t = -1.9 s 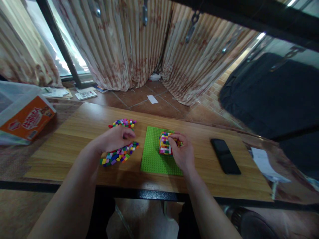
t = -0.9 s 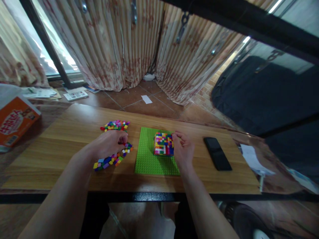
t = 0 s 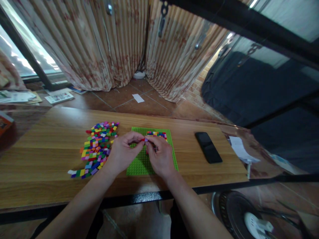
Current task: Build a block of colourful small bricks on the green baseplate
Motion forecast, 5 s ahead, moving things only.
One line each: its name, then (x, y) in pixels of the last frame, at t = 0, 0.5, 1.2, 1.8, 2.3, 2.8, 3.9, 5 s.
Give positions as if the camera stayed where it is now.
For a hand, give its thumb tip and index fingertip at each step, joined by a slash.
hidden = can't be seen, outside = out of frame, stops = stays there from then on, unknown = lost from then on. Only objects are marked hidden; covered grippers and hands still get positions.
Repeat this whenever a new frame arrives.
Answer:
small lilac brick: (146, 140) (154, 136) (161, 134) (161, 134) (161, 134) (152, 143) (151, 144) hidden
left hand: (144, 143)/(144, 141) (144, 141)/(146, 137) (149, 145)/(149, 143) (151, 143)/(149, 142) (152, 143)/(148, 139) (148, 141)/(148, 139) (152, 143)/(149, 139) (136, 132)/(135, 131)
right hand: (147, 142)/(142, 139) (155, 138)/(151, 133) (161, 135)/(159, 134) (162, 135)/(160, 132) (161, 137)/(159, 135) (153, 144)/(152, 141) (152, 144)/(151, 140) (155, 141)/(151, 138)

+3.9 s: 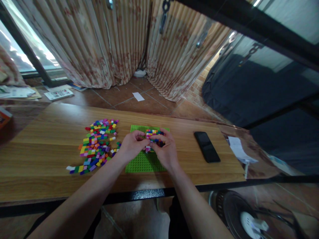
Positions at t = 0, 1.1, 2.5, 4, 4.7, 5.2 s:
left hand: (151, 141)/(148, 137) (135, 130)/(134, 129) (111, 122)/(110, 120) (120, 125)/(120, 123) (118, 124)/(118, 122) (110, 122)/(110, 120)
right hand: (151, 142)/(150, 139) (154, 139)/(150, 136) (105, 151)/(104, 152) (155, 142)/(155, 143) (166, 133)/(165, 132) (121, 160)/(115, 158)

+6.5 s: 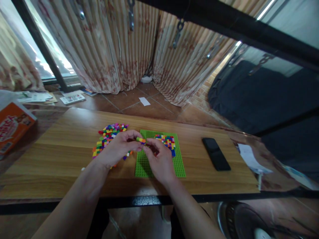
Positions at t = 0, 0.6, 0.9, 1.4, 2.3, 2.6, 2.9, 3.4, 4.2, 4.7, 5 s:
small orange brick: (144, 141) (149, 140) (149, 140) (145, 136) (146, 137) (147, 137) (147, 138) (150, 139) (155, 143) (169, 142) (169, 143)
small yellow brick: (140, 140) (146, 141) hidden hidden hidden hidden hidden hidden (153, 145) (151, 141) (151, 141)
small pink brick: (142, 144) (151, 142) (152, 141) (172, 141) (168, 145) (168, 146) (169, 144) (167, 145) hidden hidden hidden
left hand: (144, 145)/(143, 141) (150, 144)/(151, 147) (151, 144)/(151, 148) (147, 139)/(146, 143) (149, 141)/(148, 144) (149, 142)/(148, 145) (149, 142)/(147, 146) (151, 143)/(150, 148) (156, 148)/(158, 150) (153, 144)/(154, 145) (153, 144)/(154, 145)
right hand: (144, 147)/(144, 141) (152, 143)/(148, 141) (153, 143)/(149, 142) (173, 140)/(169, 139) (168, 147)/(166, 147) (168, 148)/(167, 147) (169, 144)/(169, 145) (168, 146)/(168, 145) (158, 144)/(154, 144) (171, 143)/(167, 142) (170, 146)/(167, 146)

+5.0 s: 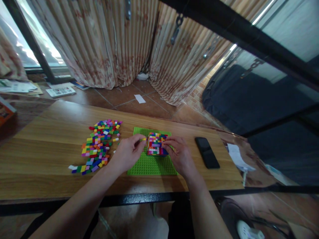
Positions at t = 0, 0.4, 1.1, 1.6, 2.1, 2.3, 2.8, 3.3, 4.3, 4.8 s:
small pink brick: hidden hidden hidden hidden hidden hidden (152, 142) (159, 140) (152, 147) (152, 148)
right hand: (164, 145)/(161, 145) (163, 146)/(160, 146) (167, 142)/(166, 142) (164, 144)/(165, 145) (164, 144)/(165, 145) (165, 142)/(163, 142) (152, 144)/(148, 144) (159, 142)/(155, 142) (152, 147)/(150, 149) (152, 148)/(149, 151)

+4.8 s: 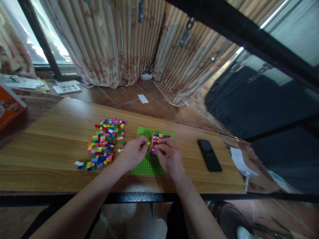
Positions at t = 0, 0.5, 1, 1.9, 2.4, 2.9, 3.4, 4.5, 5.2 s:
small yellow brick: (149, 143) (148, 142) (154, 142) (159, 147) (157, 147) hidden hidden hidden hidden
right hand: (155, 148)/(152, 150) (158, 146)/(155, 146) (157, 143)/(153, 141) (160, 147)/(157, 148) (157, 148)/(155, 148) (160, 146)/(159, 147) (160, 146)/(158, 148) (158, 146)/(156, 149) (157, 145)/(155, 143)

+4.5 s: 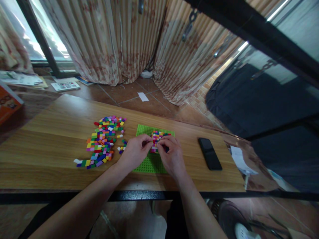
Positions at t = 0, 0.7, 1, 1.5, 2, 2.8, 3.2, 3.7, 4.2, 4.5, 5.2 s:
small green brick: (152, 141) (151, 138) (155, 140) (164, 141) (160, 145) (159, 144) hidden hidden hidden hidden hidden
small dark purple brick: hidden hidden hidden hidden hidden hidden (127, 138) (156, 144) (159, 143) (168, 141) (161, 145)
left hand: (152, 143)/(154, 145) (151, 141)/(154, 141) (154, 142)/(157, 140) (147, 134)/(148, 135) (142, 132)/(143, 133) (122, 143)/(128, 143) (127, 139)/(128, 142) (154, 147)/(154, 141) (157, 146)/(158, 141) (152, 141)/(154, 138) (151, 140)/(153, 139)
right hand: (158, 144)/(156, 147) (157, 143)/(155, 141) (157, 142)/(154, 142) (164, 143)/(161, 143) (161, 145)/(160, 147) (160, 144)/(159, 146) (166, 141)/(163, 142) (156, 147)/(154, 141) (163, 145)/(155, 142) (171, 143)/(163, 140) (162, 145)/(161, 143)

